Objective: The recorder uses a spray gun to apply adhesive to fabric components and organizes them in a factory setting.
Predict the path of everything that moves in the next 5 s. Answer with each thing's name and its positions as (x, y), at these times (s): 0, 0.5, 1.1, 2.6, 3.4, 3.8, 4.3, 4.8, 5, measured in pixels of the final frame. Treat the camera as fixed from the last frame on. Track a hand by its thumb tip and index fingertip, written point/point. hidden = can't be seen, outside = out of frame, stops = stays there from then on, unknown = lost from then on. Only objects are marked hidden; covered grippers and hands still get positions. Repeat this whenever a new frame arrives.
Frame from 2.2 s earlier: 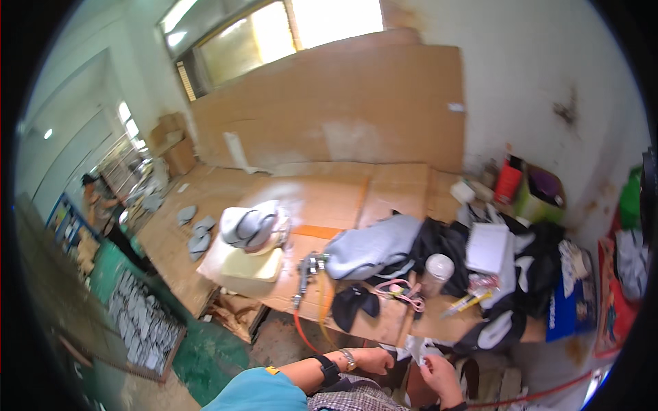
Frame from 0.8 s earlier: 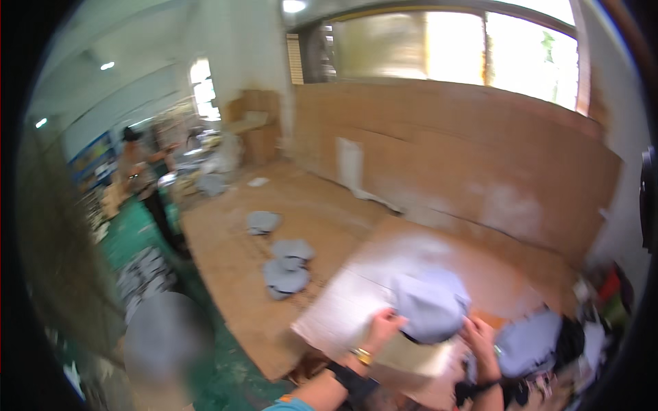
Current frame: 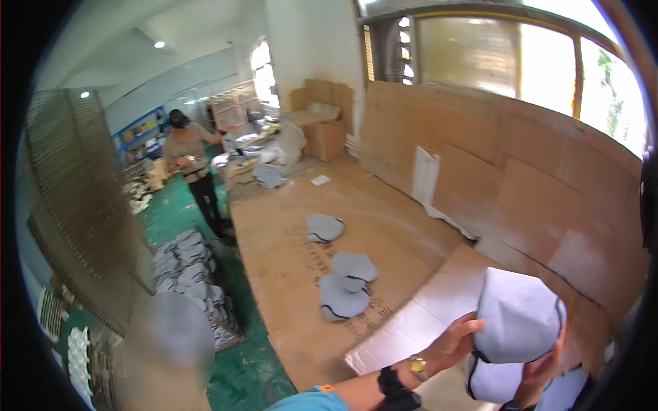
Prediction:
metal spray gun: (523, 403) (523, 403) (523, 403) hidden hidden hidden outside hidden hidden
stack of gray fabric pieces: (519, 316) (498, 362) stops
left hand: (478, 318)/(495, 311) (463, 370)/(458, 368) (450, 349)/(448, 349) (404, 359)/(403, 340) (388, 369)/(387, 354) (373, 364)/(373, 356) (334, 363)/(334, 361) (290, 386)/(289, 390) (303, 394)/(303, 395)
right hand: (563, 338)/(558, 306) (517, 389)/(525, 378) (509, 382)/(522, 369) unknown

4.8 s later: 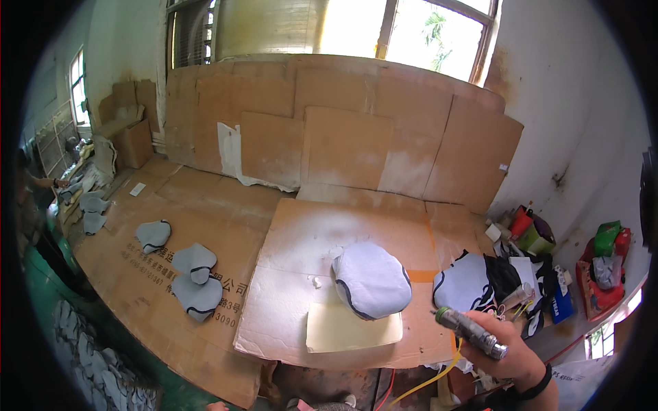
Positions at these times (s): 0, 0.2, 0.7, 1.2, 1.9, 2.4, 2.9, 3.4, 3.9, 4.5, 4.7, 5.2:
metal spray gun: (471, 332) (509, 316) (539, 318) (539, 316) (550, 329) (547, 330) (544, 324) (509, 342) (462, 366) outside outside (432, 367)
gray fabric piece with black trim: (371, 278) (371, 278) (371, 278) (371, 278) (371, 278) (371, 278) (371, 278) (377, 284) (226, 317) (196, 359) (197, 354) (194, 359)
left hand: (225, 401)/(228, 404) (241, 402)/(242, 403) (257, 400)/(257, 400) (262, 397)/(263, 397) (279, 353)/(276, 351) (329, 329)/(326, 325) (353, 311)/(347, 314) (351, 307)/(346, 310) (204, 320)/(205, 323) (223, 374)/(223, 374) (222, 374)/(222, 375) (203, 401)/(208, 401)
right hand: (465, 353)/(464, 319) (501, 333)/(500, 304) (534, 333)/(530, 312) (535, 337)/(530, 307) (548, 349)/(545, 317) (548, 348)/(543, 317) (542, 344)/(541, 313) (504, 356)/(505, 334) (458, 376)/(456, 354) outside/(413, 394) outside/(409, 399) (428, 384)/(427, 355)

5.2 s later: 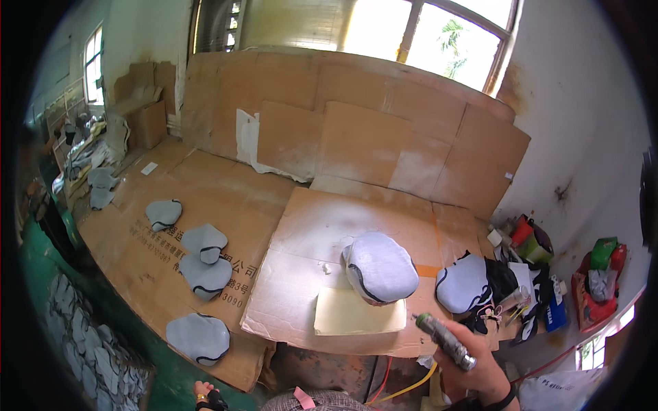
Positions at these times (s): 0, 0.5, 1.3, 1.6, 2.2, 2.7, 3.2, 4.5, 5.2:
metal spray gun: (445, 340) (512, 331) (521, 375) (503, 390) (508, 356) (518, 347) (538, 337) (464, 348) (383, 357)
gray fabric piece with black trim: (382, 266) (382, 266) (382, 266) (382, 266) (382, 266) (382, 266) (382, 266) (335, 277) (159, 294)
left hand: (199, 381)/(204, 381) (203, 363)/(204, 364) (244, 330)/(243, 330) (244, 326)/(243, 323) (240, 324)/(238, 319) (256, 324)/(254, 319) (288, 316)/(285, 311) (292, 270)/(291, 274) (166, 295)/(172, 301)
right hand: (439, 359)/(440, 330) (504, 345)/(510, 318) (512, 390)/(522, 364) (494, 407)/(502, 378) (494, 374)/(503, 344) (513, 366)/(509, 340) (532, 356)/(534, 329) (460, 363)/(461, 339) (380, 375)/(380, 349)

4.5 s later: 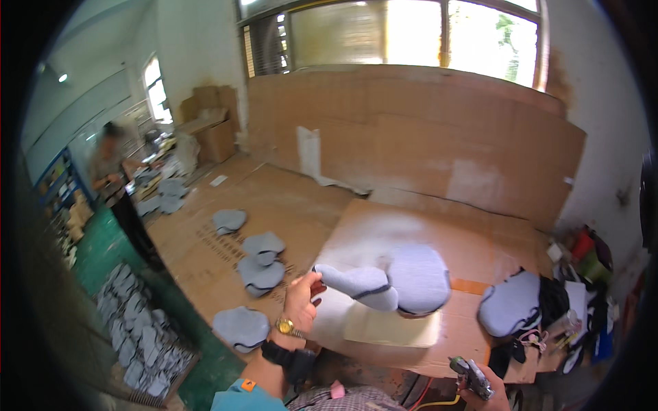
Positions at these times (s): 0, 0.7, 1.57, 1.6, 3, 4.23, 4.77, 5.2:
metal spray gun: (472, 376) (378, 367) (327, 350) (321, 348) (265, 299) (333, 310) (323, 312) (406, 354)
gray fabric piece with black trim: (358, 285) (211, 289) (222, 297) (220, 298) (199, 288) stops
left hand: (318, 274)/(318, 278) (217, 290)/(223, 297) (223, 315)/(226, 319) (222, 315)/(225, 319) (292, 338)/(302, 325) (367, 341)/(380, 335) (363, 345)/(376, 340) (405, 395)/(415, 384)
right hand: (463, 392)/(471, 366) (370, 384)/(378, 359) (319, 366)/(330, 340) (313, 364)/(326, 339) (252, 313)/(250, 274) unknown

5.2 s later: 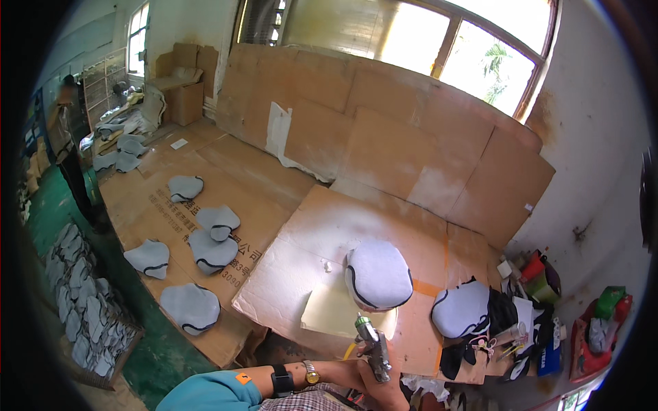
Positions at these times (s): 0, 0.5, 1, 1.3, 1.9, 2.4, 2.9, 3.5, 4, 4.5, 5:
metal spray gun: (374, 347) (362, 356) (341, 350) (332, 353) (377, 365) (408, 366) (460, 336) (500, 368) (493, 404) (462, 410) (492, 391)
left hand: (372, 387)/(381, 377) (363, 402)/(373, 398) (344, 397)/(354, 392) (332, 405)/(347, 393) (296, 372)/(312, 360) (253, 350)/(250, 342) (251, 356)/(245, 348) (253, 330)/(246, 322) (276, 321)/(270, 310) (268, 322)/(265, 311) (264, 325)/(259, 316)

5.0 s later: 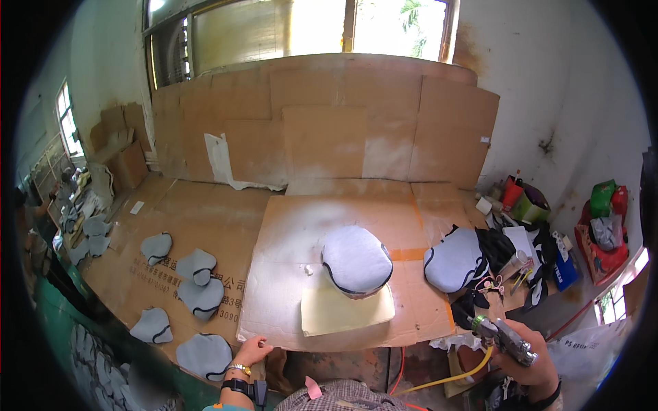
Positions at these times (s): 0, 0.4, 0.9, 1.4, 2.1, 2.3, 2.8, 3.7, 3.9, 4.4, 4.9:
metal spray gun: (504, 339) (497, 317) (505, 327) (520, 304) (487, 328) (472, 332) (453, 337) (387, 366) (408, 331) (467, 298) (515, 323)
gray fabric piece with black trim: (357, 259) (357, 259) (357, 259) (357, 259) (357, 260) (337, 260) (245, 312) (255, 312) stops
left hand: (272, 348)/(265, 341) (284, 344)/(277, 336) (289, 331)/(287, 328) (329, 298)/(327, 298) (339, 273)/(336, 277) (301, 254)/(298, 259) (259, 326)/(261, 328) (258, 333)/(257, 334) (240, 341)/(240, 342) (247, 341)/(246, 341) (263, 322)/(262, 320)
right hand: (495, 358)/(497, 328) (490, 344)/(488, 304) (504, 354)/(494, 322) (520, 328)/(515, 294) (484, 341)/(483, 318) (469, 347)/(466, 322) (451, 350)/(445, 327) (384, 382)/(383, 349) (396, 351)/(400, 317) (459, 317)/(459, 285) (509, 338)/(512, 309)

